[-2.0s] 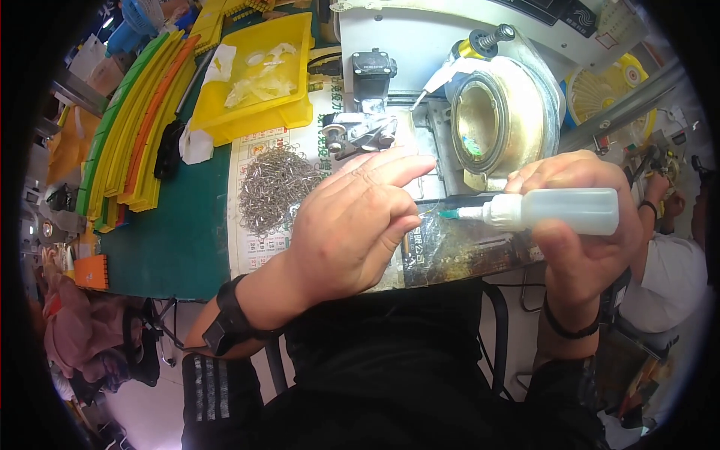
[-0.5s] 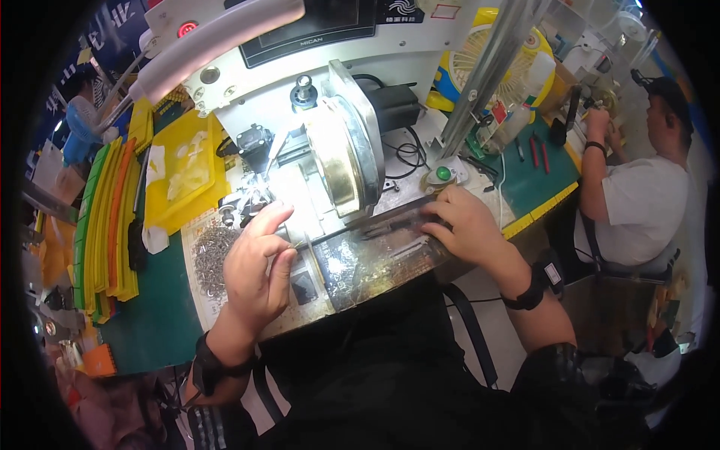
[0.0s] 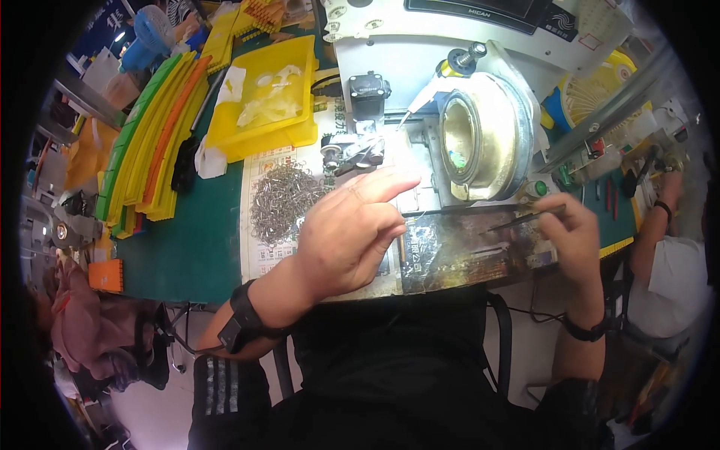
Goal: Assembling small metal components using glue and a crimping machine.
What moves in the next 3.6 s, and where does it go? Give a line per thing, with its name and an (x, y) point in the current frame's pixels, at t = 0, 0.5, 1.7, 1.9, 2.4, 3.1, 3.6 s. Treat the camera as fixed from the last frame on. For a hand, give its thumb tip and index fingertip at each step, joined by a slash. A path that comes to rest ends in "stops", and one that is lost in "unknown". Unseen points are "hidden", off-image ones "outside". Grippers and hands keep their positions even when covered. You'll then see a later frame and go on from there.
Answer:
slim utility knife: (522, 218) (507, 224) (487, 238) stops
small metal hook with line: (408, 226) (412, 228) (406, 229) (390, 225) (390, 213) (389, 187) (367, 173)
left hand: (402, 223)/(399, 216) (408, 229)/(402, 217) (395, 233)/(393, 226) (379, 226)/(374, 220) (358, 219)/(353, 223) (374, 193)/(369, 192) (355, 191)/(343, 178)
right hand: (539, 217)/(535, 212) (538, 250)/(523, 210) (583, 216)/(575, 200) (590, 174)/(575, 171) (596, 163)/(578, 166) (541, 219)/(560, 208) (402, 184)/(403, 166)

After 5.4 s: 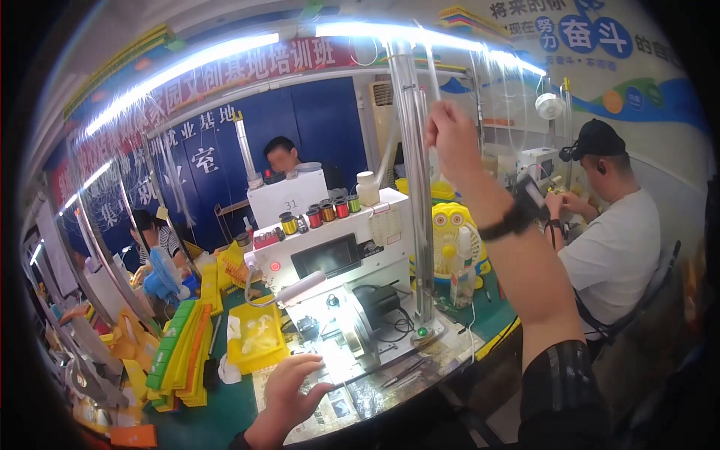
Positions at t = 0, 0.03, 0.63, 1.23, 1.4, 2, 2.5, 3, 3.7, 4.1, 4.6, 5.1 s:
small metal hook: hidden hidden hidden hidden hidden hidden hidden hidden hidden hidden (344, 415) (300, 361)
thin clear fishing line: hidden hidden hidden hidden (424, 301) hidden hidden hidden (339, 426) (351, 417) (347, 415) (318, 350)
left hand: (331, 386)/(318, 366) (333, 385)/(321, 366) (360, 380)/(357, 361) (408, 422)/(417, 413) (405, 423)/(411, 415) (295, 407)/(310, 411) (351, 336)/(353, 331) (220, 396)/(230, 394) (323, 434)/(324, 423) (350, 425)/(351, 420) (343, 421)/(334, 415) (299, 369)/(296, 365)
right hand: (428, 110)/(422, 119) (428, 97)/(420, 104) (386, 355)/(386, 361) (435, 313)/(432, 318) (425, 299)/(421, 306) (390, 338)/(391, 338) (369, 331)/(368, 332) (370, 399)/(367, 391) (351, 430)/(342, 424) (353, 426)/(348, 415) (346, 416)/(342, 413) (320, 353)/(322, 354)

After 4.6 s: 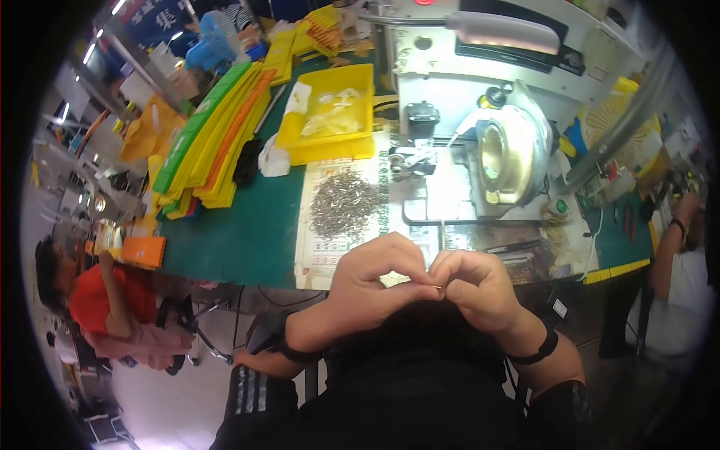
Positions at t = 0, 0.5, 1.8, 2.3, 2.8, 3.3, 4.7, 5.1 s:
small metal hook: (439, 289) (403, 169) hidden hidden hidden hidden hidden hidden
thin clear fishing line: (443, 290) (435, 159) hidden (442, 146) (441, 154) hidden hidden hidden
left hand: (433, 299)/(426, 286) (397, 182)/(394, 173) (419, 187)/(402, 191) (412, 187)/(393, 188) (408, 189)/(390, 191) (462, 209)/(468, 163) (373, 160)/(378, 146) (389, 142)/(394, 133)
right hand: (440, 292)/(435, 281) (436, 166)/(436, 168) (455, 156)/(449, 160) (445, 153)/(437, 159) (448, 161)/(440, 164) (527, 223)/(510, 220) (450, 170)/(446, 168) (454, 164)/(445, 169)

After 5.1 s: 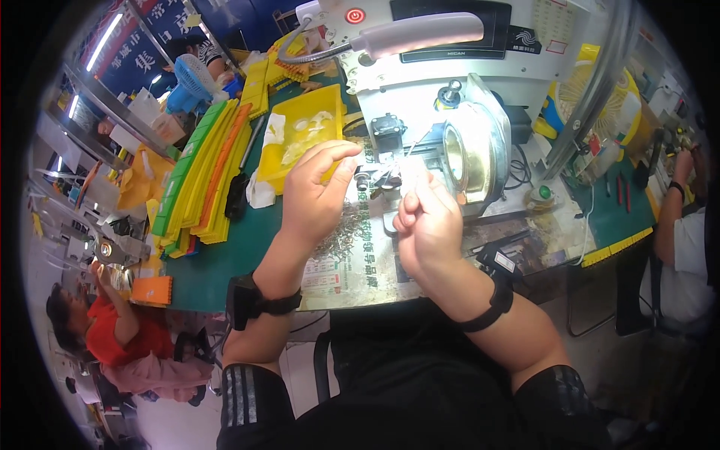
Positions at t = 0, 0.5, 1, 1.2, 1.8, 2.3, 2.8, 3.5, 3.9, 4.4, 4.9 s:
left hand: (351, 162)/(355, 152) (366, 161)/(372, 155) (408, 153)/(418, 156) (398, 151)/(400, 153) (397, 143)/(400, 144) (398, 175)/(399, 168) (404, 317)/(420, 306) (390, 197)/(382, 197) (388, 202)/(376, 197) (390, 218)/(377, 199) (347, 192)/(346, 173)
right hand: (420, 171)/(412, 177) (418, 167)/(409, 173) (416, 163)/(414, 170) (412, 170)/(405, 172) (414, 169)/(406, 175) (426, 179)/(418, 188) (420, 283)/(414, 282) (415, 160)/(413, 168) (412, 164)/(409, 167) (415, 183)/(405, 180) (416, 201)/(406, 211)

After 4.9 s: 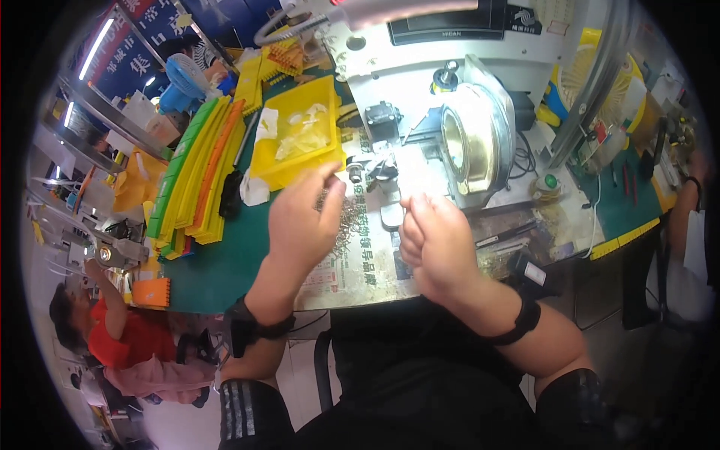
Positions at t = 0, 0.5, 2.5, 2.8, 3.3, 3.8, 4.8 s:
thin silver metal tool: hidden hidden (464, 233) (470, 227) (472, 200) (489, 223) (508, 250)
thin clear fishing line: hidden (406, 150) (408, 218) (407, 217) hidden hidden hidden
left hand: (342, 185)/(341, 165) (396, 148)/(403, 150) (393, 226)/(397, 220) (394, 224)/(397, 220) (392, 226)/(395, 221) (393, 227)/(395, 222) (380, 233)/(381, 232)
right hand: (416, 194)/(406, 205) (399, 148)/(400, 156) (458, 239)/(460, 233) (469, 231)/(468, 230) (478, 218)/(476, 205) (437, 256)/(437, 236) (531, 203)/(548, 169)

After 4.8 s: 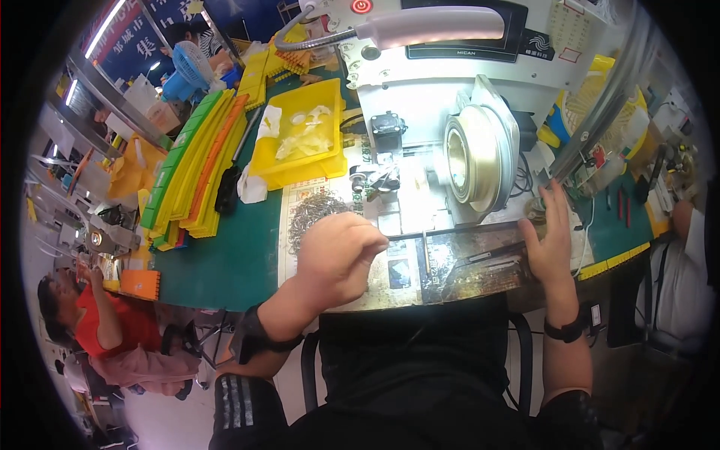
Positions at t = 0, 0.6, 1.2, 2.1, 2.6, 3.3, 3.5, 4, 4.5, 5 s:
left hand: (376, 242)/(379, 241) (349, 211)/(349, 207) (323, 183)/(317, 176) (321, 190)/(319, 186) (299, 171)/(303, 170) (404, 196)/(395, 181) (423, 199)/(410, 195) (452, 260)/(446, 261) (435, 282)/(434, 272) (381, 298)/(385, 290)
right hand: (524, 221)/(543, 189) (528, 217)/(542, 193) (528, 208)/(542, 187) (536, 210)/(545, 190) (547, 207)/(551, 188) (358, 387)/(335, 373) (339, 383)/(318, 366) (328, 388)/(294, 364) (321, 380)/(288, 343) (458, 300)/(461, 284)

